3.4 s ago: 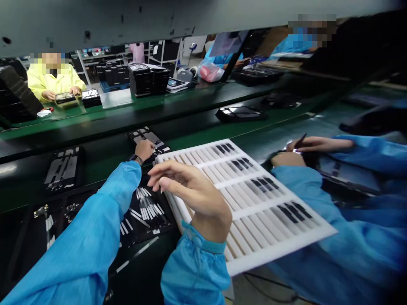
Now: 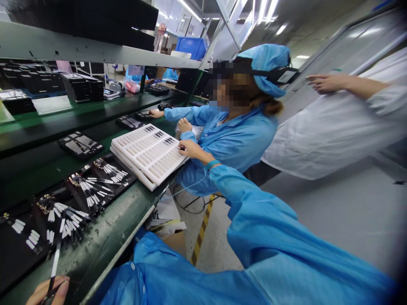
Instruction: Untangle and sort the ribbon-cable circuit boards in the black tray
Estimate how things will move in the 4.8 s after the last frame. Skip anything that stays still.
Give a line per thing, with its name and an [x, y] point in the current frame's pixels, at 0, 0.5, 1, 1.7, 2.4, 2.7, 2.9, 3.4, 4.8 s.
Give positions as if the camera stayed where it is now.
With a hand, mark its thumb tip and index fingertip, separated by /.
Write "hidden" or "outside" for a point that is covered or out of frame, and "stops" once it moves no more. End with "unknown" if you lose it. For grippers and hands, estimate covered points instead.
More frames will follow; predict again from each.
small black camera module: [182, 147] [173, 133] [71, 177] [69, 198] [70, 205] stops
right hand: [180, 151]/[178, 150] [169, 126]/[167, 131] [66, 174]/[64, 175] [63, 203]/[67, 199] [63, 211]/[63, 210] [63, 211]/[66, 213] [63, 211]/[67, 213] [62, 210]/[66, 212] [61, 215]/[69, 215]

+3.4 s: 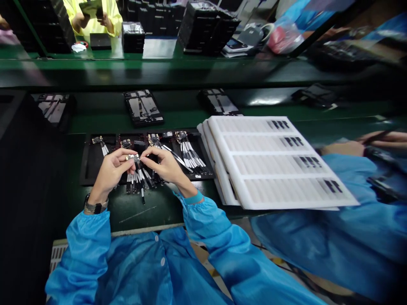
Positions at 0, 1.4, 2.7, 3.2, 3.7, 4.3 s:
small circuit board with black-and-white ribbon cable: [139, 174] [138, 176] [133, 155] [176, 113] [228, 64] hidden
right hand: [140, 158]/[141, 161] [138, 162]/[140, 164] [141, 161]/[138, 154] [166, 152]/[166, 138] [187, 134]/[187, 131] [193, 132]/[191, 131]

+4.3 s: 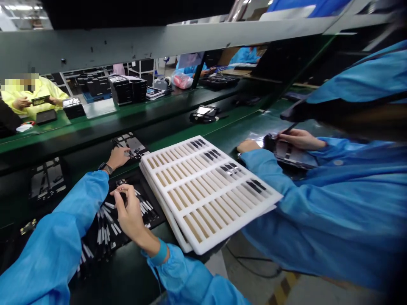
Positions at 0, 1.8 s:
right hand: [115, 192]/[116, 190] outside

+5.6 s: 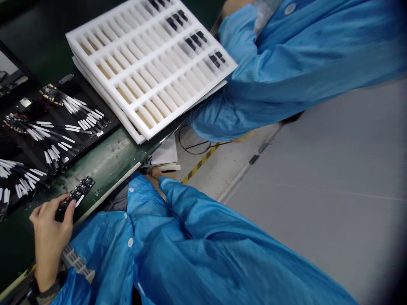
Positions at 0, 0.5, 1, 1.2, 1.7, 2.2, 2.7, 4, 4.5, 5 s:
strip of joined circuit boards: [78, 191] [74, 191] [83, 189] [78, 190] [85, 183] [87, 189] [82, 194] [56, 214] stops
left hand: [74, 200]/[71, 197] [66, 198]/[67, 195] [76, 194]/[75, 188] [73, 195]/[69, 191] [85, 188]/[83, 183] [89, 189]/[87, 186] [85, 190]/[89, 188] outside [9, 187]/[11, 182] [13, 188]/[14, 184]

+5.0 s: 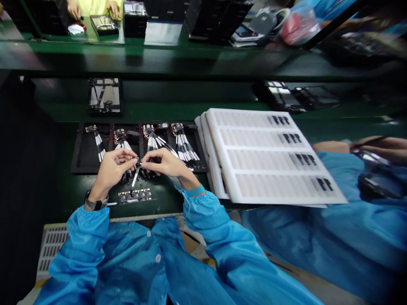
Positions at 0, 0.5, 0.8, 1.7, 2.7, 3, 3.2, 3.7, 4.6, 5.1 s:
strip of joined circuit boards: [135, 196] [135, 196] [135, 196] [142, 195] [143, 196] [142, 195] [142, 197] [141, 195] [129, 202] [129, 202]
small circuit board with black-and-white ribbon cable: [137, 172] [138, 172] [138, 173] [189, 181] [213, 187] [194, 176] [208, 174] hidden hidden hidden
left hand: [143, 162]/[136, 158] [144, 164]/[137, 160] [145, 165]/[137, 160] [149, 196]/[150, 194] [144, 197]/[145, 192] [142, 198]/[146, 193] [143, 198]/[145, 198] [143, 196]/[144, 198] [112, 195]/[79, 188] [62, 151]/[63, 147]
right hand: [139, 166]/[143, 168] [140, 169]/[143, 167] [140, 169]/[143, 168] [185, 176]/[179, 170] [218, 188]/[207, 181] [190, 168]/[181, 160] [211, 168]/[203, 166] [199, 124]/[199, 120] [98, 166]/[110, 161] [85, 154]/[85, 150]

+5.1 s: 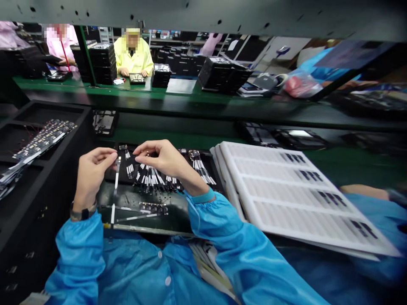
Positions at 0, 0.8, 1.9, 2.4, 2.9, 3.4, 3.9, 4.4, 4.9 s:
strip of joined circuit boards: [153, 208] [153, 208] [165, 207] [156, 202] stops
small circuit board with black-and-white ribbon cable: hidden hidden hidden hidden [164, 137] [175, 137] [175, 140] stops
left hand: [118, 155]/[117, 153] [120, 143]/[121, 144] [163, 204]/[164, 204] unknown
right hand: [134, 159]/[133, 156] [143, 144]/[137, 138] [179, 137]/[181, 131] [171, 140]/[177, 131] [187, 130]/[187, 133] [184, 136]/[184, 138] [180, 137]/[181, 141] stops

